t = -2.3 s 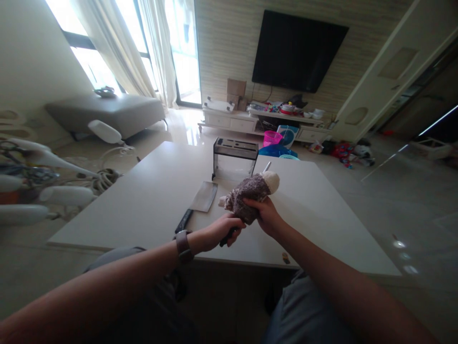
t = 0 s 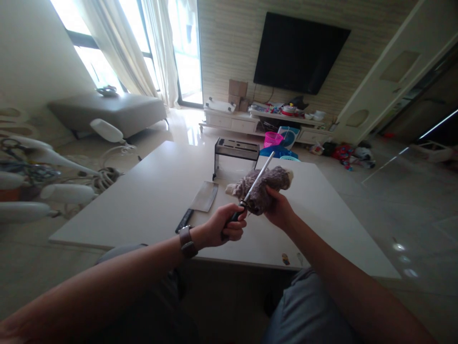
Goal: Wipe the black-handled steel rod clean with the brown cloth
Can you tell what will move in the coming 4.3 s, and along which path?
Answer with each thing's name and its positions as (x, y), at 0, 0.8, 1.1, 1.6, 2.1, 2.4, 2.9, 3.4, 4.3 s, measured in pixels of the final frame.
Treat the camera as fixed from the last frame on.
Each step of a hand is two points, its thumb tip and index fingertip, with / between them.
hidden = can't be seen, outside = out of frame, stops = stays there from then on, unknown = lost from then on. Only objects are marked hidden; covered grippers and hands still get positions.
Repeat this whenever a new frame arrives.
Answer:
black-handled steel rod: (248, 194) (257, 201) (253, 202) (251, 199) (255, 202) (252, 199) (254, 198) stops
brown cloth: (263, 188) (279, 181) (273, 185) (259, 190) (276, 182) (259, 188) (273, 183) stops
left hand: (243, 211)/(238, 218) (252, 224)/(242, 223) (251, 225)/(241, 224) (250, 219)/(241, 218) (250, 217)/(246, 222) (247, 204)/(245, 218) (250, 204)/(247, 221) (248, 223)/(243, 224) (250, 227)/(241, 223)
right hand: (262, 186)/(259, 183) (272, 178)/(273, 175) (268, 182)/(267, 179) (252, 191)/(255, 185) (272, 179)/(270, 177) (256, 194)/(256, 188) (267, 181)/(268, 177) stops

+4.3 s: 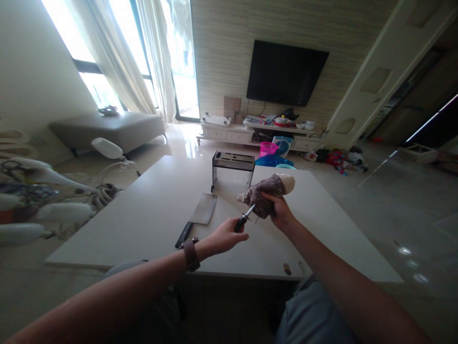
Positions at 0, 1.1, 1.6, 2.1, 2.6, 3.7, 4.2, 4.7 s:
brown cloth: (267, 193) (280, 189) (250, 204) (260, 197) (284, 189) (252, 203) (258, 199) (275, 191)
left hand: (249, 237)/(240, 234) (241, 227)/(234, 231) (242, 226)/(242, 228) (244, 227)/(240, 228) (247, 234)/(240, 235) (243, 229)/(245, 230) (245, 230)/(242, 230) (247, 234)/(241, 234)
right hand: (260, 193)/(262, 188) (273, 187)/(271, 184) (242, 208)/(246, 200) (253, 198)/(257, 191) (276, 186)/(278, 183) (245, 209)/(248, 200) (251, 201)/(253, 196) (267, 191)/(267, 187)

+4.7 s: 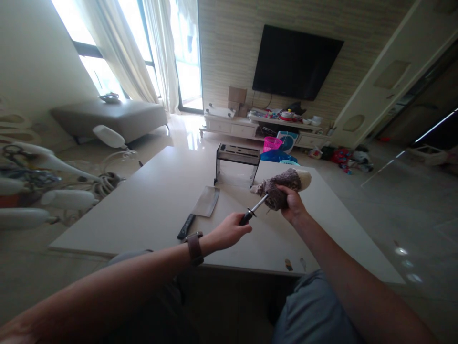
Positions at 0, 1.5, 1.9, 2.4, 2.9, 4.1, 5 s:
black-handled steel rod: (258, 205) (262, 211) (262, 212) (252, 204) (253, 206) (263, 215) (255, 206)
brown cloth: (282, 186) (299, 185) (302, 185) (263, 195) (260, 197) (296, 184) (264, 196)
left hand: (252, 229)/(246, 229) (253, 234)/(246, 235) (254, 236)/(247, 237) (249, 224)/(245, 225) (249, 227)/(248, 226) (255, 239)/(248, 240) (250, 227)/(248, 226)
right hand: (274, 186)/(274, 182) (291, 182)/(292, 177) (295, 180)/(293, 177) (257, 194)/(257, 190) (255, 199)/(258, 192) (294, 180)/(291, 177) (257, 195)/(259, 190)

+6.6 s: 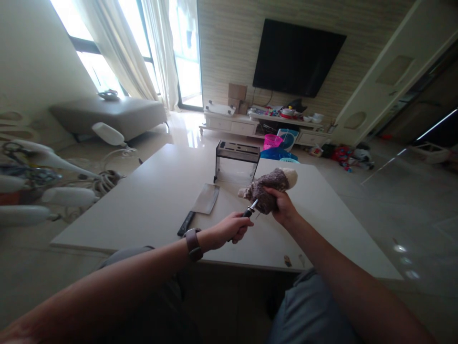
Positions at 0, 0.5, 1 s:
brown cloth: (269, 188) (292, 181) (256, 196)
right hand: (263, 188)/(264, 184) (287, 177)/(285, 174) (253, 196)/(254, 191)

